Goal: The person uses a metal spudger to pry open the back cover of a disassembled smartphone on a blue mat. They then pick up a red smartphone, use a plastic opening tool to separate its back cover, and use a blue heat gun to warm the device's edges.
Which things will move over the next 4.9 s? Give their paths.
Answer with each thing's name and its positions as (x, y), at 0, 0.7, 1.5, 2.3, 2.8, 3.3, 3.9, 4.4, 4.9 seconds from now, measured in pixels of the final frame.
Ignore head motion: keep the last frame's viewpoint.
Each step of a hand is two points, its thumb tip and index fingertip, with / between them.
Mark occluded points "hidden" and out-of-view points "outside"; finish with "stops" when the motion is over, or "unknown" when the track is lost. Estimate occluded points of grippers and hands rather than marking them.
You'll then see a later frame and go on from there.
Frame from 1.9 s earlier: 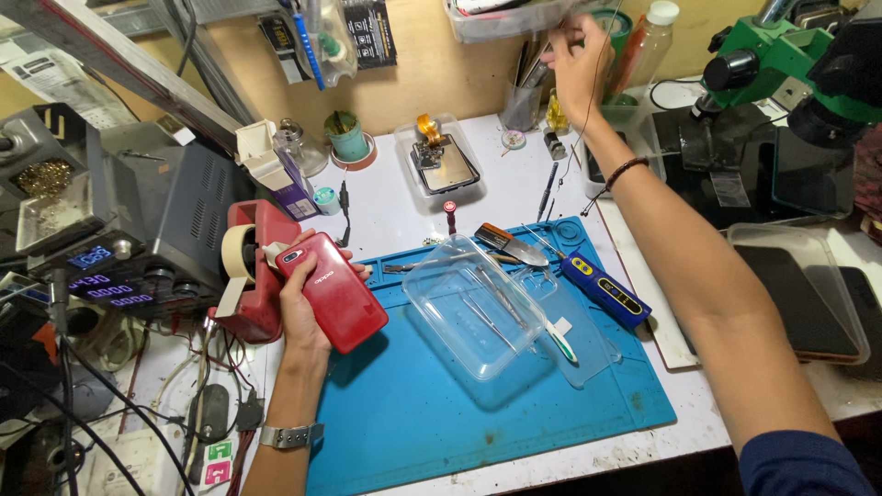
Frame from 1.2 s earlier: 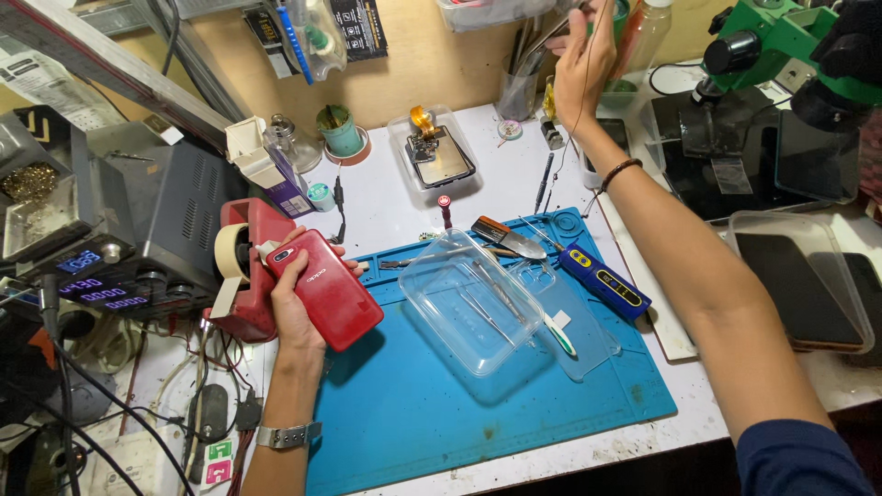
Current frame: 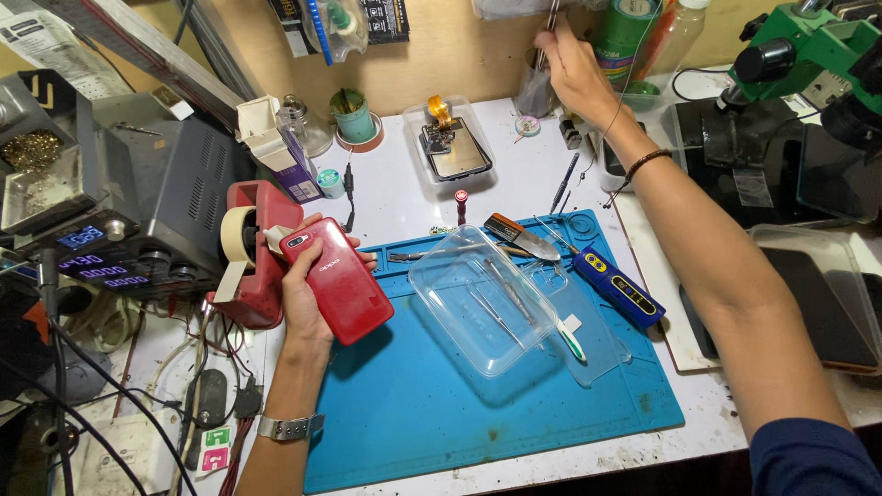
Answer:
red smartphone: (338, 281) (339, 280) (350, 286) stops
red phone back cover with grey inside: (338, 281) (339, 280) (350, 286) stops
clear plastic lid with white sticker: (582, 331) (582, 331) (582, 331) (578, 200) (409, 127) (414, 139) (426, 142) (429, 124) (407, 124)
clear tub of phone parts: (449, 146) (449, 146) (449, 146) (449, 146) (449, 146) (449, 146) (449, 146) (437, 142) (421, 151)
left hand: (323, 239)/(338, 229) (324, 240)/(335, 227) (338, 247)/(336, 227) (339, 246)/(367, 252) (345, 250)/(369, 248) (343, 250)/(365, 245) stops
right hand: (545, 37)/(543, 41) (530, 57)/(559, 23) (564, 376)/(600, 301) (565, 272)/(637, 171) (424, 121)/(430, 133) (386, 126)/(416, 152) (396, 177)/(408, 133) (432, 190)/(445, 142) (421, 151)/(436, 131)

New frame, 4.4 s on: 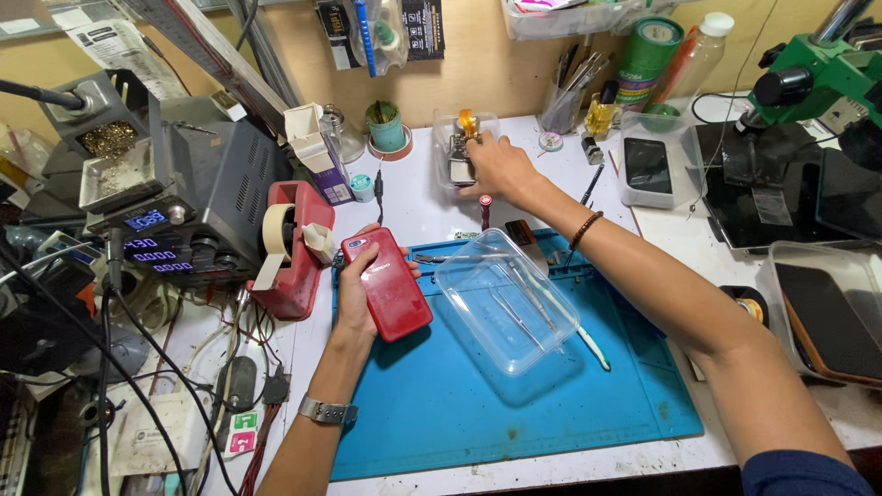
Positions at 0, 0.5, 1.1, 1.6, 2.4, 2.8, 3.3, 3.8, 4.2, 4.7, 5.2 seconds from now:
red smartphone: (387, 282) (384, 283) (388, 285) (392, 289) (396, 291) (396, 289) (397, 289) (388, 284) (418, 296) stops
red phone back cover with grey inside: (387, 282) (384, 283) (388, 285) (392, 289) (396, 291) (396, 289) (397, 289) (388, 284) (418, 296) stops
clear plastic lid with white sticker: (462, 138) (440, 137) (447, 122) stops
blue and yellow electric tool: (641, 299) (641, 299) (641, 299) (647, 298) (656, 283) stops
clear rectangular plastic container: (506, 299) (506, 299) (506, 299) (506, 299) (506, 308) (616, 261) stops
metal pry blade with black and orange handle: (525, 241) (525, 241) (525, 241) (525, 241) (525, 241) (525, 241) (525, 241) (525, 241) (525, 241) (509, 231) (492, 263)
green and white toothbrush: (576, 327) (576, 327) (576, 327) (576, 327) (576, 327) (576, 327) (559, 308) (548, 310) (555, 307) (566, 301) (566, 301)
left hand: (377, 246)/(395, 244) (375, 248)/(395, 245) (380, 248)/(381, 232) (387, 250)/(387, 234) (390, 249)/(394, 236) (391, 252)/(391, 235) (392, 251)/(390, 235) (376, 248)/(389, 237) (399, 261)/(414, 235) (396, 263)/(411, 240) (384, 254)/(416, 241)
right hand: (461, 200)/(475, 154) (454, 162)/(468, 144) (491, 166)/(488, 146) (622, 299)/(634, 267) (559, 294)/(557, 287) (663, 269)/(661, 273) (557, 369)/(558, 341) (553, 354)/(567, 334) (510, 320)/(498, 303) (529, 274)/(525, 248) (494, 296)/(497, 288)

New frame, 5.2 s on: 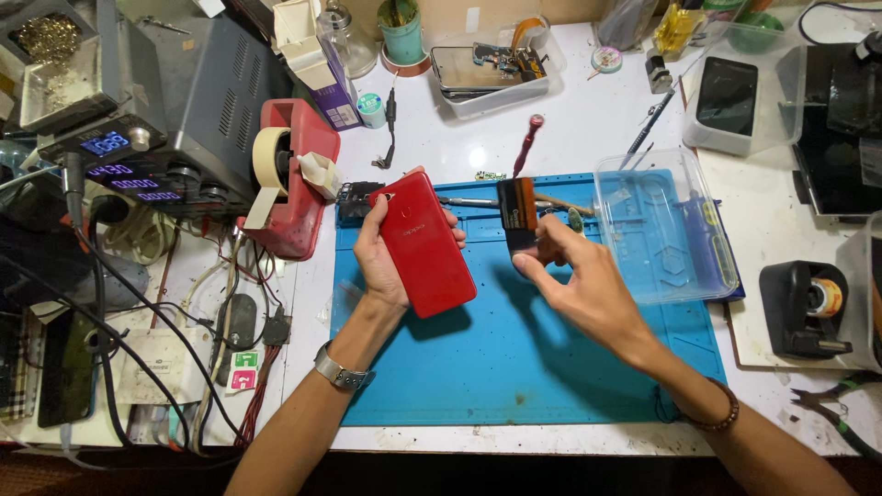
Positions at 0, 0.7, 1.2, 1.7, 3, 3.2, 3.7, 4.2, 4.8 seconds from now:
red smartphone: (423, 242) (425, 243) (419, 239) (459, 225) (465, 243) (468, 244) (465, 256) (441, 242) (425, 219)
red phone back cover with grey inside: (423, 242) (425, 243) (419, 239) (459, 225) (463, 249) (465, 248) (459, 261) (438, 249) (420, 242)
metal pry blade with black and orange handle: (518, 218) (540, 258) (533, 260) (578, 229) (560, 266) (561, 265) (539, 291) (512, 294) (511, 281)
left hand: (388, 197)/(429, 181) (402, 204)/(434, 194) (388, 196)/(423, 188) (431, 203)/(432, 179) (505, 258)/(459, 211) (470, 259)/(457, 219) (498, 258)/(443, 237) (450, 221)/(405, 207) (393, 194)/(385, 190)
right hand: (517, 257)/(522, 248) (493, 278)/(490, 252) (484, 288)/(482, 266) (507, 243)/(514, 231) (513, 248)/(513, 249) (510, 252)/(511, 258) (498, 284)/(502, 289) (489, 294)/(493, 300) (483, 278)/(481, 286)

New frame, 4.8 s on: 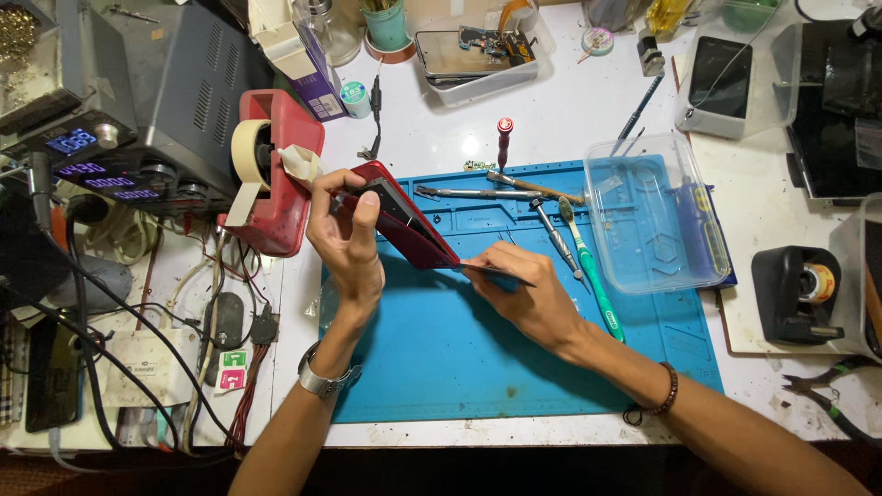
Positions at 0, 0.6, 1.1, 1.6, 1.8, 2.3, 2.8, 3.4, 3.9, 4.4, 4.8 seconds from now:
red smartphone: (407, 214) (414, 213) (449, 230) (449, 240) (441, 237) (442, 237) (438, 237) (437, 240) (440, 249) (461, 273) (459, 274)
red phone back cover with grey inside: (402, 237) (402, 254) (428, 260) (428, 262) (425, 265) (428, 265) (426, 266) (418, 258) (408, 273) (383, 372) (428, 353)
metal pry blade with black and orange handle: (499, 273) (502, 265) (517, 284) stops
left hand: (371, 189)/(364, 184) (384, 224)/(389, 168) (452, 250)/(435, 176) (434, 210)/(415, 169) (430, 212)/(414, 171) (432, 216)/(414, 175) (422, 210)/(405, 175) (379, 184)/(415, 170) (377, 179)/(424, 174) (436, 233)/(446, 200) (443, 245)/(448, 201)
right hand: (469, 272)/(468, 280) (487, 270)/(523, 185) (480, 245)/(460, 225) (494, 261)/(484, 270) (489, 289)/(492, 319) (497, 289)/(502, 328) (490, 275)/(489, 312) (455, 312)/(460, 307) (450, 342)/(453, 341) (446, 419)/(447, 413) (504, 409)/(502, 410)

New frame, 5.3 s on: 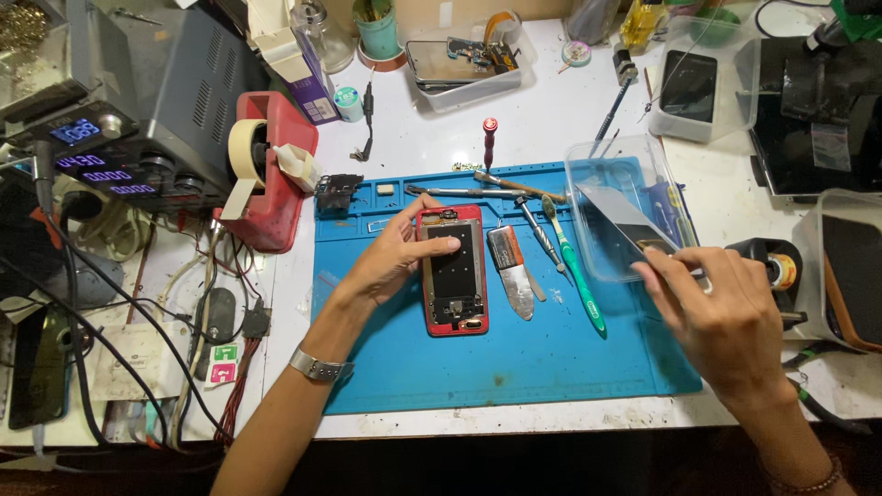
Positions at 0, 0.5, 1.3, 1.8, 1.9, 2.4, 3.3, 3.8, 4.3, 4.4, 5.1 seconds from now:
red smartphone: (452, 270) (433, 269) (446, 285) (448, 285) (446, 288) (447, 297) (450, 295) (444, 285) stops
red phone back cover with grey inside: (637, 231) (618, 225) stops
left hand: (455, 243)/(442, 221) (458, 234)/(451, 222) (422, 204)/(480, 235) (421, 213)/(476, 239) (422, 213)/(477, 240) (425, 218)/(481, 253) (415, 217)/(479, 244) (403, 220)/(453, 239) (398, 218)/(463, 238) (400, 217)/(467, 239) (404, 220)/(469, 243)
right hand: (636, 275)/(654, 252) (463, 223)/(462, 187) (474, 218)/(466, 220) (469, 224)/(461, 227) (469, 219)/(463, 225) (474, 232)/(471, 237) (470, 232)/(459, 235) (470, 238)/(461, 211) (521, 240)/(507, 274) (510, 224)/(487, 257) (470, 238)/(460, 224)

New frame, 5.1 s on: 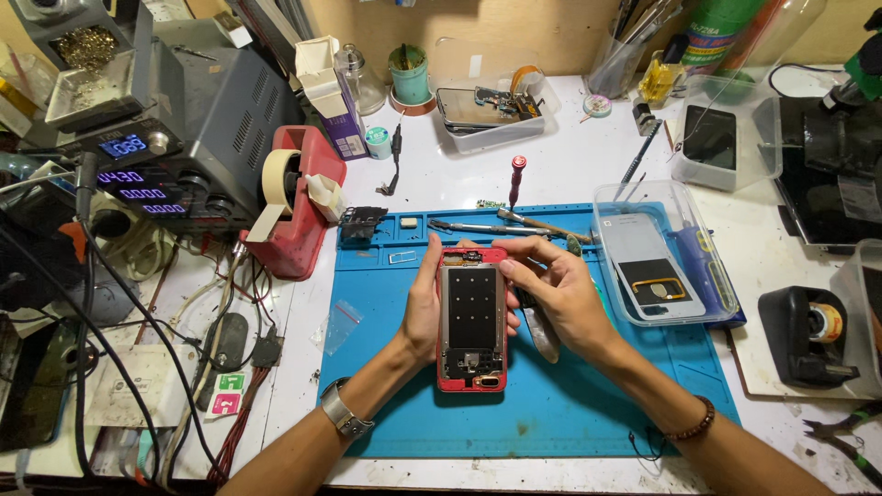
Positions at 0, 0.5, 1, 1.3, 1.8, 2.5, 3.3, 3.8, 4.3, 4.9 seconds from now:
red smartphone: (471, 318) (482, 323) (484, 330) (486, 330) (489, 334) (488, 335) (478, 324) (482, 331) (476, 322) (476, 327)
left hand: (434, 244)/(500, 270) (437, 255)/(500, 278) (440, 256)/(507, 283) (441, 250)/(514, 280) (448, 252)/(519, 289) (449, 252)/(518, 287) (444, 247)/(510, 279) stops
right hand: (501, 265)/(491, 251) (507, 258)/(496, 251) (513, 257)/(498, 256) (534, 242)/(501, 256) (519, 244)/(515, 274) (515, 249)/(512, 270) (507, 257)/(510, 250) (522, 257)/(528, 266) (536, 250)/(533, 284) (507, 254)/(499, 257)

